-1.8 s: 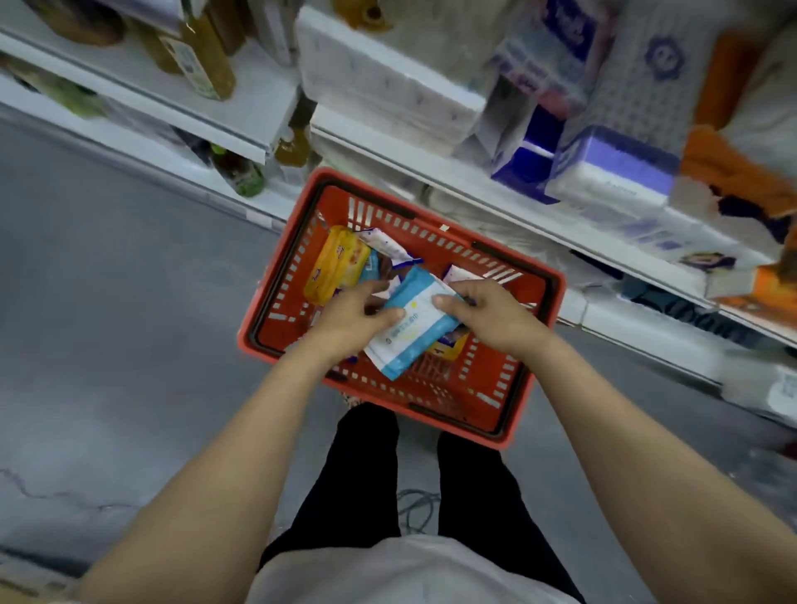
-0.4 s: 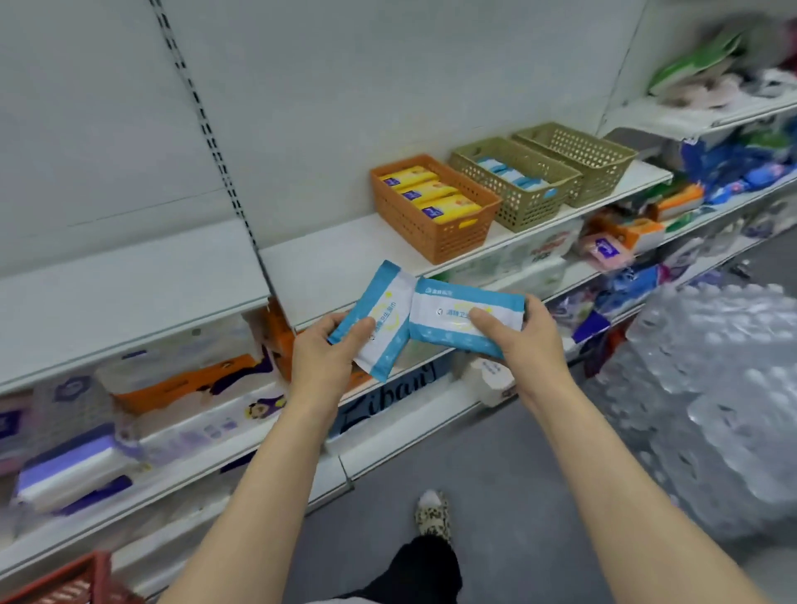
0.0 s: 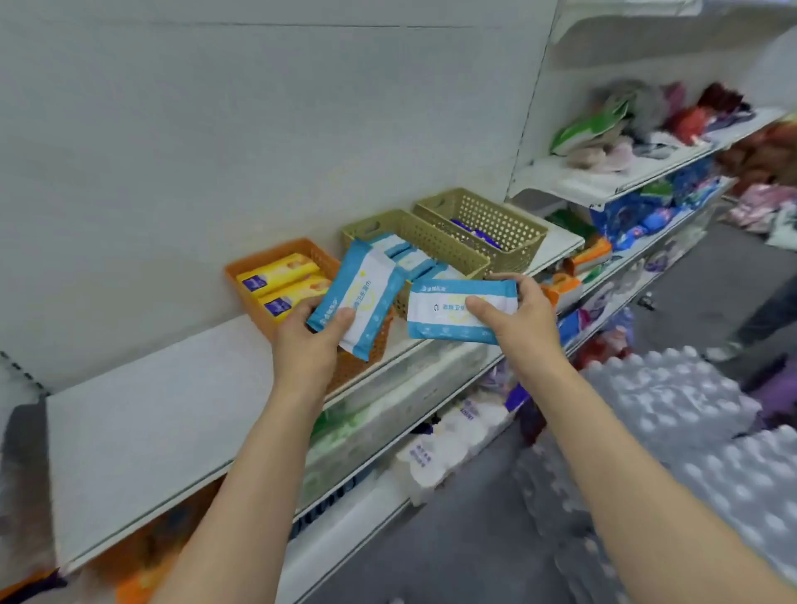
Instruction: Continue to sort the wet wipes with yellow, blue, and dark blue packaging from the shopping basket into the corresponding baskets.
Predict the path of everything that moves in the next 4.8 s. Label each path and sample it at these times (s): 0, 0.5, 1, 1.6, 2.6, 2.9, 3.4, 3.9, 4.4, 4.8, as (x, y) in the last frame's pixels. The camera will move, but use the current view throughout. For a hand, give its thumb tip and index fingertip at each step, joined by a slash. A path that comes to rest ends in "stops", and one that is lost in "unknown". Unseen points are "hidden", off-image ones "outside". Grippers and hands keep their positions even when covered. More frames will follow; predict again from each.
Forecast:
light blue wet wipes pack: (461, 310) (433, 228) (377, 250) hidden (382, 242) (382, 242) hidden hidden hidden hidden
light blue wet wipes pack: (359, 299) (350, 237) (329, 247) (381, 243) (391, 284) (391, 284) (391, 284) hidden hidden hidden
left hand: (348, 311)/(338, 299) (349, 225)/(339, 224) (333, 226)/(331, 225) (365, 234)/(349, 231) (383, 255)/(373, 253) (388, 247)/(369, 244) (263, 298)/(216, 277) outside unknown
right hand: (468, 297)/(492, 278) (436, 219)/(444, 198) (381, 240)/(377, 223) (392, 215)/(388, 212) (396, 258)/(376, 238) (396, 257)/(379, 244) (316, 232)/(285, 207) outside unknown

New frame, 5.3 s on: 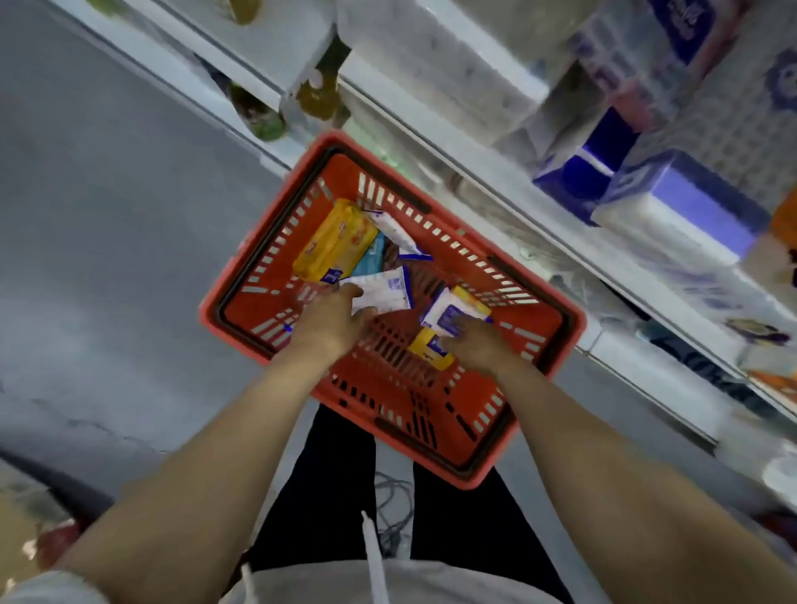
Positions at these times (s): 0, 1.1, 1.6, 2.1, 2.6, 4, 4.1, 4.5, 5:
dark blue alcohol wipes pack: (450, 313) (462, 326) (462, 326) (475, 307) (697, 433) outside outside outside outside
dark blue alcohol wipes pack: (379, 290) (385, 318) (384, 320) (444, 313) (634, 414) outside outside outside outside
left hand: (373, 306)/(358, 289) (362, 315)/(357, 305) (387, 321)/(359, 318) (451, 312)/(443, 320) (623, 375)/(600, 361) outside outside outside outside
right hand: (440, 339)/(454, 318) (459, 323)/(473, 322) (465, 326)/(473, 318) (485, 327)/(487, 304) (661, 452)/(681, 432) outside outside outside outside

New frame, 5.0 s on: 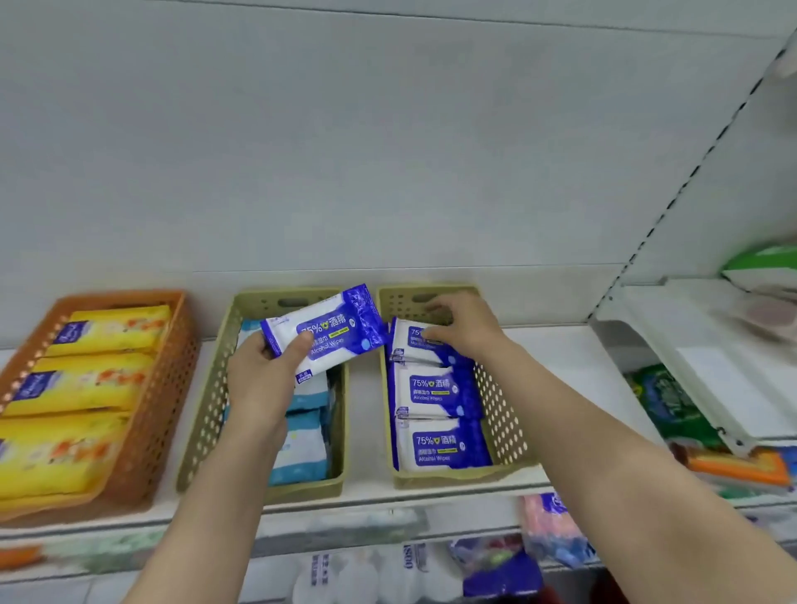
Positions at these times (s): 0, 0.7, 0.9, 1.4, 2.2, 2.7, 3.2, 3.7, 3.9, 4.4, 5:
dark blue alcohol wipes pack: (324, 331) (423, 355) (446, 392) (431, 389) stops
left hand: (306, 330)/(295, 324) (385, 345)/(380, 332) (402, 353)/(384, 330) (393, 360)/(400, 356) (333, 339)/(319, 316) outside outside outside outside outside outside
right hand: (423, 335)/(426, 310) (430, 331)/(432, 325) (449, 367)/(453, 363) (427, 422)/(418, 374) (392, 371)/(387, 346) outside outside outside outside outside outside

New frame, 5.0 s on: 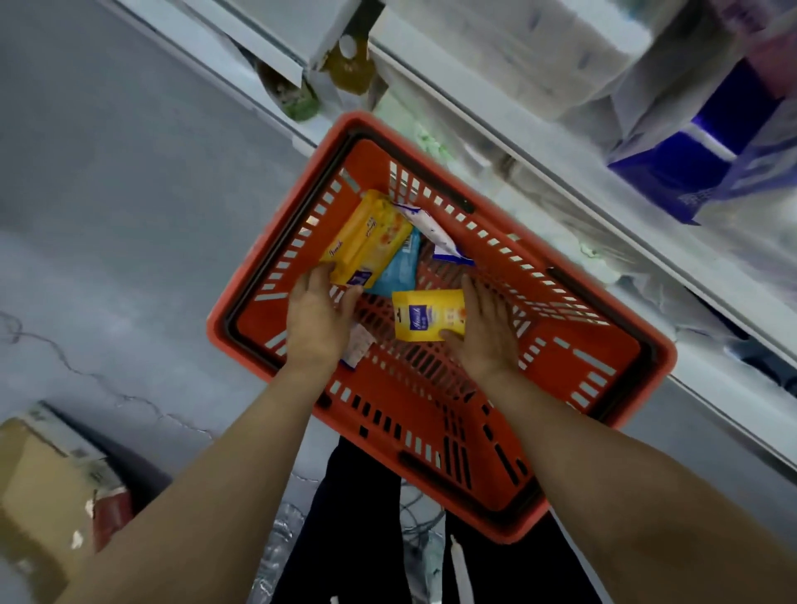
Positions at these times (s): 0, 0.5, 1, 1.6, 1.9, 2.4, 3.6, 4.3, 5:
yellow wet wipes pack: (432, 315) (469, 322) (495, 334) outside hidden hidden hidden hidden hidden
yellow wet wipes pack: (374, 247) (380, 238) (397, 282) outside hidden hidden hidden hidden hidden
left hand: (357, 285)/(332, 264) (374, 271)/(349, 253) (380, 294)/(371, 305) outside unknown
right hand: (440, 333)/(473, 275) (459, 327)/(474, 331) (491, 335)/(500, 332) outside unknown

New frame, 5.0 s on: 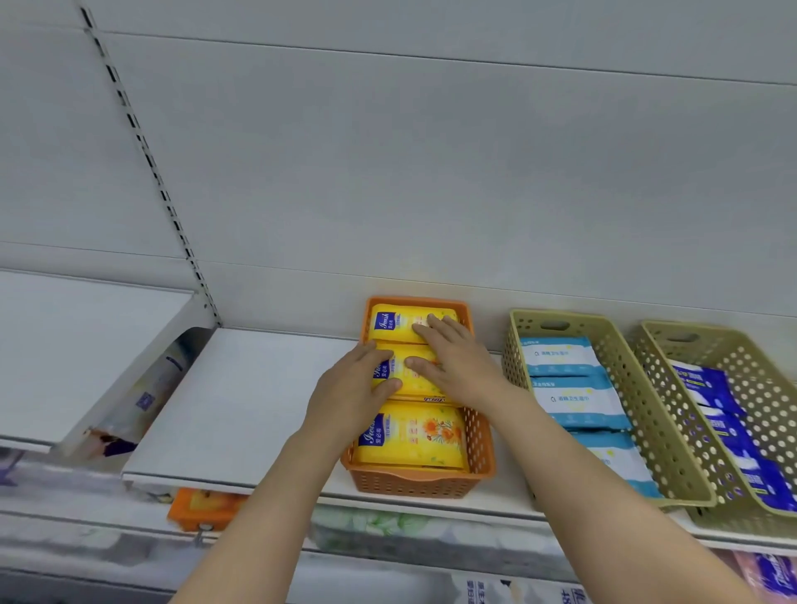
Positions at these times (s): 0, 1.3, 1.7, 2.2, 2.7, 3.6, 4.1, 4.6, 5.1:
left hand: (399, 375)/(389, 343) outside outside outside outside outside outside outside outside
right hand: (409, 357)/(417, 320) outside outside outside outside outside outside outside outside

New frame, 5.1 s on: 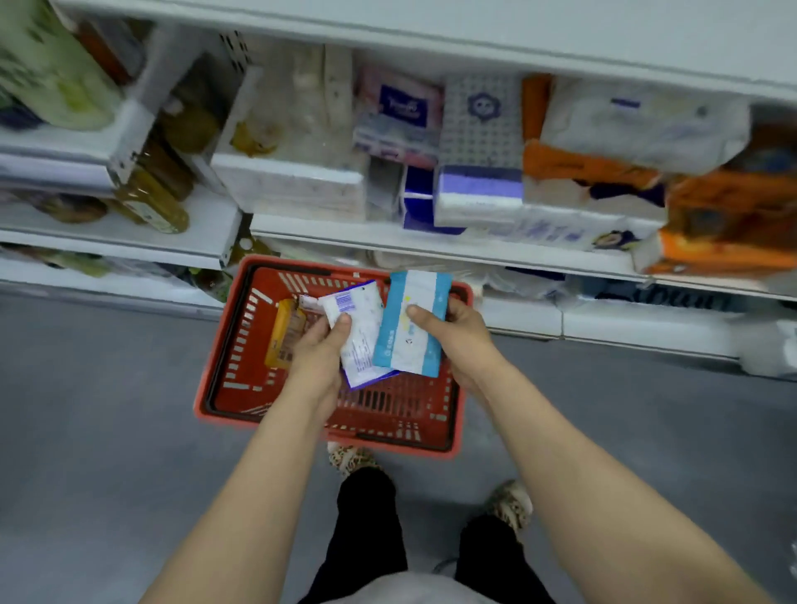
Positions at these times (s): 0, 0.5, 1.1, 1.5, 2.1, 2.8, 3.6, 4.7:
dark blue alcohol wipes pack: (361, 334) outside outside outside outside outside outside outside
light blue wet wipes pack: (413, 323) outside outside outside outside outside stops
left hand: (351, 320)/(359, 309) outside outside outside outside outside outside outside
right hand: (408, 314)/(414, 304) outside outside outside outside outside outside outside

